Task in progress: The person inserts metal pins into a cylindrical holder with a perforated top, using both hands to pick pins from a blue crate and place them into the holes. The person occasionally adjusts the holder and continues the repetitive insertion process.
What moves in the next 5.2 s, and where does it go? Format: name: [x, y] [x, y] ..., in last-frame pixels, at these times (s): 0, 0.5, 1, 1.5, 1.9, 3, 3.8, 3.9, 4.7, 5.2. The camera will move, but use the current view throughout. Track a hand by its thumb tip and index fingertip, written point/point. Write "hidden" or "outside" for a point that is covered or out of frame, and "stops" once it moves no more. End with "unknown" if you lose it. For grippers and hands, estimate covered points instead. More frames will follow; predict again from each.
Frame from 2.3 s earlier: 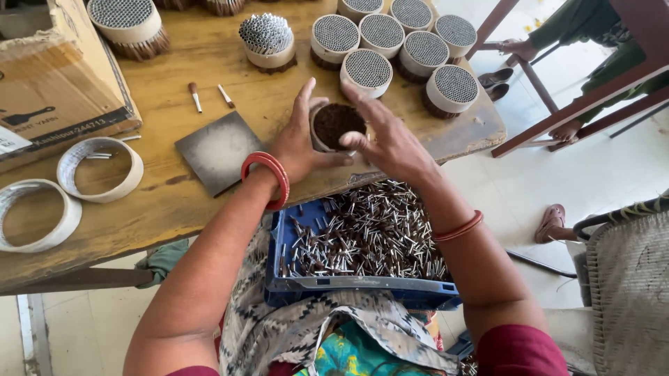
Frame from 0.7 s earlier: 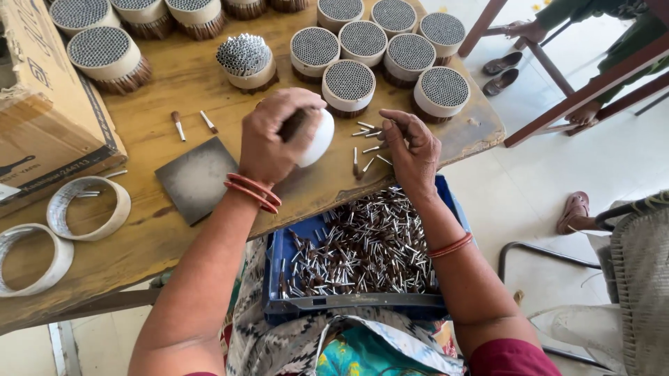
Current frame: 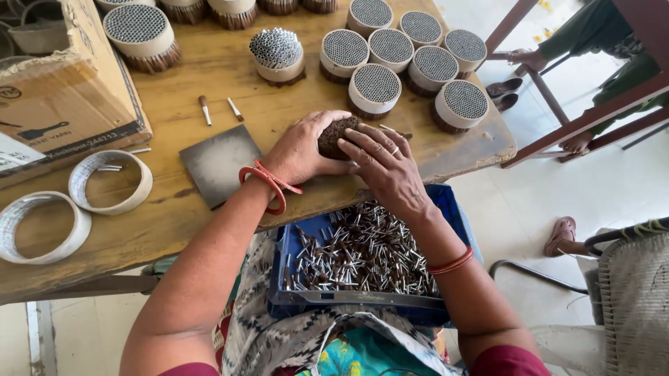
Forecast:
small bunch of metal-stemmed brush tips: [396, 133] [396, 133] [396, 133] [396, 133] [394, 136] [370, 135] [377, 138] [406, 146] [354, 166] hidden
left hand: [352, 170]/[347, 115] [347, 176]/[352, 115] [359, 174]/[331, 85] [363, 170]/[333, 88] [363, 165]/[334, 91] [363, 158]/[354, 115] [351, 136]/[353, 121] [352, 135]/[339, 105] [352, 182]/[357, 114] [356, 179]/[351, 109]
right hand: [350, 170]/[343, 140] [364, 162]/[345, 139] [328, 180]/[333, 120] [400, 169]/[404, 165] [400, 152]/[406, 146] [386, 143]/[386, 135] [391, 133]/[389, 124] [407, 136]/[404, 132] [358, 163]/[348, 157] [358, 162]/[345, 160]

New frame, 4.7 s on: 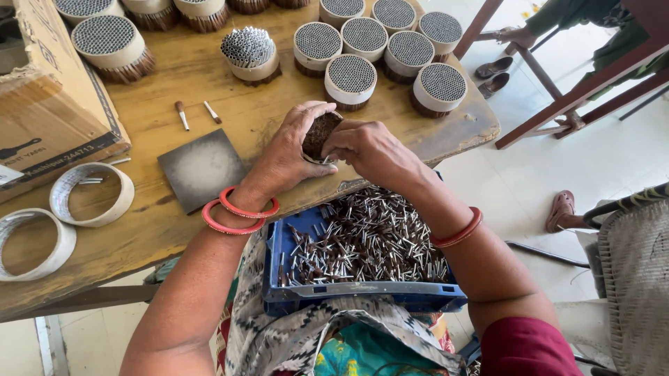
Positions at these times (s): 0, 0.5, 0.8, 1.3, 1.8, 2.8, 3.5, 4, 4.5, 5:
brown brush bundle in cardboard ring: [322, 138] [321, 135] [312, 133] [315, 128] [319, 128] [321, 131] [321, 131] [320, 131] [314, 127] [310, 133]
left hand: [335, 173]/[332, 104] [338, 171]/[326, 99] [338, 161]/[301, 81] [341, 160]/[295, 79] [339, 160]/[302, 79] [343, 166]/[307, 79] [347, 160]/[301, 77] [344, 163]/[301, 77] [341, 154]/[276, 75] [335, 159]/[284, 75]
right hand: [337, 154]/[326, 149] [337, 152]/[325, 152] [310, 164]/[322, 84] [368, 164]/[356, 153] [352, 151]/[355, 144] [337, 142]/[337, 132] [364, 118]/[356, 70] [335, 151]/[333, 145] [338, 120]/[347, 61] [324, 226]/[318, 221]

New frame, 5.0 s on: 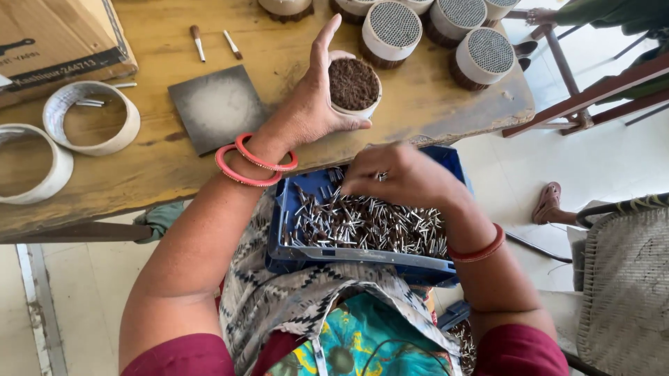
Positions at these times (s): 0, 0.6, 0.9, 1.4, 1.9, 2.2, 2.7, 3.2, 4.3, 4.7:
brown brush bundle in cardboard ring: [353, 88] [362, 86] [361, 86] [375, 94] [375, 94] [375, 94] [375, 94] [375, 94] [368, 97] [377, 99]
handful of metal-stemmed brush tips: hidden hidden [362, 180] [401, 138] [377, 115] [365, 113] [362, 111] [377, 114] [383, 125] [385, 128]
left hand: [368, 123]/[329, 17] [378, 126]/[348, 20] [380, 113]/[361, 31] [376, 99]/[373, 92] [387, 133]/[391, 102] [381, 126]/[390, 108] [378, 115]/[379, 109] [381, 126]/[384, 78] [375, 135]/[357, 48] [377, 142]/[381, 61]
right hand: [351, 193]/[344, 186] [333, 222]/[337, 216] [358, 192]/[356, 186] [395, 145]/[390, 141] [391, 121]/[387, 110] [384, 117]/[378, 101] [419, 107]/[419, 100] [377, 123]/[378, 104] [413, 131]/[394, 128] [407, 129]/[380, 125]

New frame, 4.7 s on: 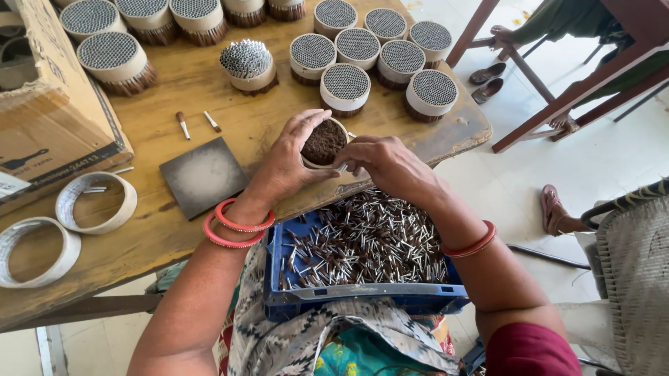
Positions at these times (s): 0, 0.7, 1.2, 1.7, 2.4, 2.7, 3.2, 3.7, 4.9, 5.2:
brown brush bundle in cardboard ring: [324, 144] [322, 146] [315, 146] [313, 148] [321, 150] [319, 159] [315, 149] [305, 146] [282, 150] [287, 147]
left hand: [339, 179]/[327, 111] [340, 184]/[323, 112] [340, 173]/[302, 94] [325, 165]/[290, 100] [322, 174]/[304, 126] [320, 183]/[303, 130] [305, 170]/[305, 123] [294, 180]/[288, 112] [274, 185]/[273, 120] [280, 177]/[271, 128]
right hand: [362, 164]/[338, 164] [330, 173]/[324, 167] [315, 180]/[306, 119] [347, 138]/[352, 130] [334, 185]/[318, 123] [332, 192]/[323, 127] [329, 171]/[318, 120] [320, 181]/[300, 122] [308, 172]/[284, 115] [309, 180]/[295, 119]

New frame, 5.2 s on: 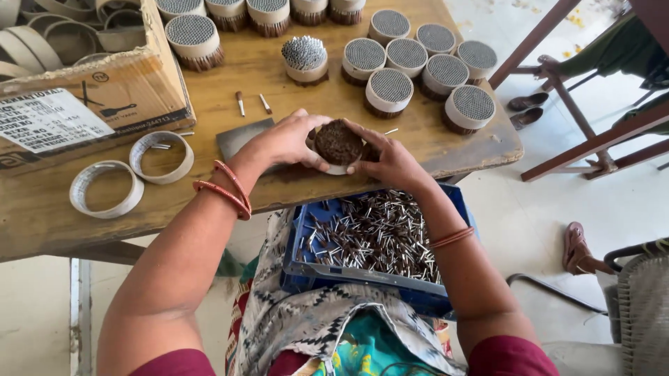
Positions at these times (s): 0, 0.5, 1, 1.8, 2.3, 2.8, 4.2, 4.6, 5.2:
brown brush bundle in cardboard ring: [338, 145] [329, 145] [338, 150] [325, 156] hidden hidden [330, 168] stops
right hand: [350, 179]/[348, 122] [340, 178]/[324, 118] [351, 176]/[348, 125] [344, 183]/[342, 137] [282, 223]/[243, 222] [368, 203]/[309, 178] outside/[327, 349] outside [325, 325]/[338, 310]

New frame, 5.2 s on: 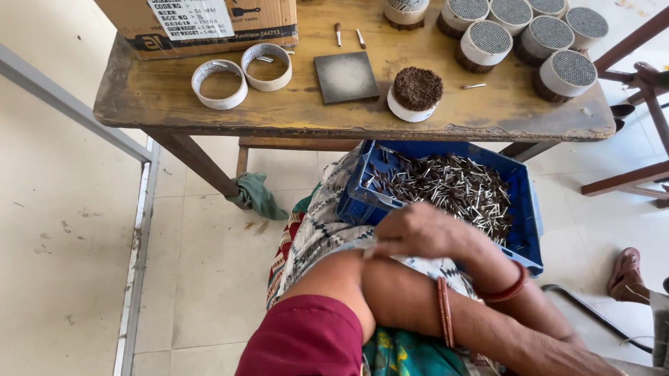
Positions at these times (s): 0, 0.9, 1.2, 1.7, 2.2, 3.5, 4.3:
brown brush bundle in cardboard ring: [415, 94] [415, 94] [415, 94] [415, 91] [355, 60] [357, 76] [346, 67]
left hand: outside [465, 195]/[463, 191] [448, 199]/[451, 189] [409, 114]/[385, 65] [358, 77]/[322, 47] [359, 95]/[314, 38] [353, 82]/[321, 43]
right hand: [373, 252]/[385, 243] [397, 198]/[386, 179] [414, 219]/[411, 207] [380, 194]/[382, 197] [387, 194]/[386, 195] stops

